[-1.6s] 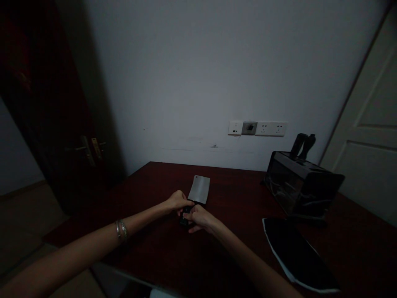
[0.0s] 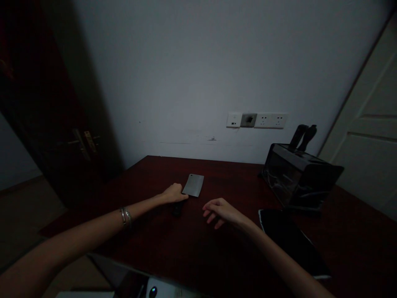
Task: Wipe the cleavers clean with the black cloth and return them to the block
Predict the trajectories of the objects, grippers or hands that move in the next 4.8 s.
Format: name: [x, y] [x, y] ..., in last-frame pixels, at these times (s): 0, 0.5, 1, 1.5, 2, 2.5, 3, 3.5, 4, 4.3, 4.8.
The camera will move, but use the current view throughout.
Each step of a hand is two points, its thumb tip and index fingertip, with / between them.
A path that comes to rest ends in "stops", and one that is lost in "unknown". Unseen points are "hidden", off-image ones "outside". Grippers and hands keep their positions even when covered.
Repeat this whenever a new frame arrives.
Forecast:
plain cleaver with black handle: [297, 139] [297, 139] [297, 139] [297, 139] [297, 139] [296, 134] [296, 136] [302, 130] [317, 100] [312, 83] [270, 115]
left hand: [187, 196]/[180, 198] [188, 198]/[182, 195] [204, 186]/[202, 183] [236, 175]/[236, 182] [237, 178]/[236, 181] [237, 178]/[237, 183] [237, 178]/[237, 183] [239, 179]/[237, 184] [239, 180]/[237, 184] [240, 180]/[239, 184] [231, 146]/[233, 156]
right hand: [206, 206]/[204, 210] [208, 209]/[206, 213] [231, 196]/[227, 198] [333, 123]/[326, 117] [312, 110]/[316, 113] [295, 123]/[302, 122] [294, 125]/[297, 124] [308, 106]/[309, 104] [320, 61]/[330, 55] [311, 37]/[328, 21] unknown

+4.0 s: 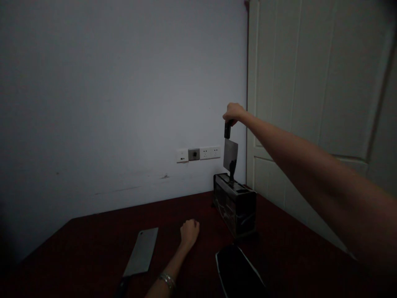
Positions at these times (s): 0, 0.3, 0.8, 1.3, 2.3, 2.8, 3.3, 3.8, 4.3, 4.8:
cleaver with a hole in the blade: [138, 262] [138, 262] [138, 262] [138, 262] [138, 262] [137, 266] [139, 264] [148, 259] [166, 258] [171, 258]
plain cleaver with black handle: [230, 146] [222, 137] [200, 165] [171, 202] [156, 220] [119, 242] [99, 265] [104, 267] [131, 266] [139, 264]
left hand: [196, 222]/[196, 227] [197, 222]/[197, 227] [179, 192]/[182, 203] [164, 205]/[167, 211] [147, 254]/[149, 250] [106, 269]/[102, 277] [84, 295]/outside outside [121, 295]/outside [131, 290]/[121, 295]
right hand: [224, 123]/[227, 119] [213, 110]/[219, 103] unknown

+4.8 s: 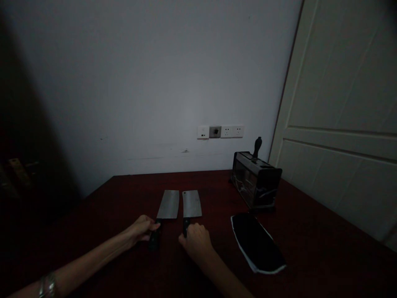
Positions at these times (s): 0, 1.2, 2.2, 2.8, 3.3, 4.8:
honing steel with black handle: [257, 149] [257, 149] [257, 149] [257, 149] [256, 151] [265, 115]
left hand: [163, 223]/[156, 225] [164, 234]/[160, 231] [164, 224]/[153, 229] [153, 178]/[153, 184] [152, 185]/[154, 191] [152, 186]/[154, 192]
right hand: [184, 234]/[188, 234] [184, 235]/[186, 235] [196, 222]/[202, 232] [242, 163]/[244, 167] [251, 143]/[261, 140] [263, 95]/[273, 97]

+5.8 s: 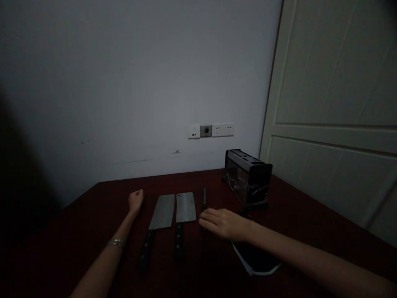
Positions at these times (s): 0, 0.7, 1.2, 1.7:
honing steel with black handle: [204, 207] [201, 218] stops
right hand: [208, 227]/[200, 224] [206, 249]/[200, 247] [204, 251]/[202, 252] [205, 253]/[194, 248]

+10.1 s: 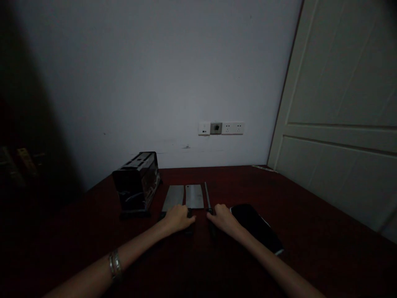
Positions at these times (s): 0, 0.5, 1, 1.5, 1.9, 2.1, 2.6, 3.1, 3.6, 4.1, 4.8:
cleaver with a hole in the blade: [194, 203] [198, 202] [204, 201] stops
plain cleaver with black handle: [171, 204] [171, 204] [171, 204] [172, 205] [172, 205] [174, 205] [183, 204] stops
honing steel with black handle: [210, 208] [215, 207] [221, 206] stops
black cloth with pale edge: [257, 228] [257, 228] [257, 228] [257, 228] [257, 228] [257, 228] [257, 228] [257, 228] [257, 228] [257, 228] [236, 185]
left hand: [195, 217]/[186, 217] [197, 215]/[191, 217] [205, 215]/[197, 215] [170, 219]/[160, 221] [166, 226]/[160, 231] [170, 225]/[164, 231] [182, 223]/[173, 228] [182, 225]/[173, 229] [187, 223]/[174, 229] [203, 218]/[195, 216] [225, 206]/[220, 193]
right hand: [209, 213]/[213, 217] [215, 213]/[219, 218] [219, 212]/[225, 217] [245, 208]/[241, 201] [245, 211]/[241, 203] [245, 212]/[241, 206] [246, 211]/[240, 203] [230, 206]/[229, 202] [229, 206]/[232, 207] [244, 214]/[236, 203] [236, 169]/[230, 169]

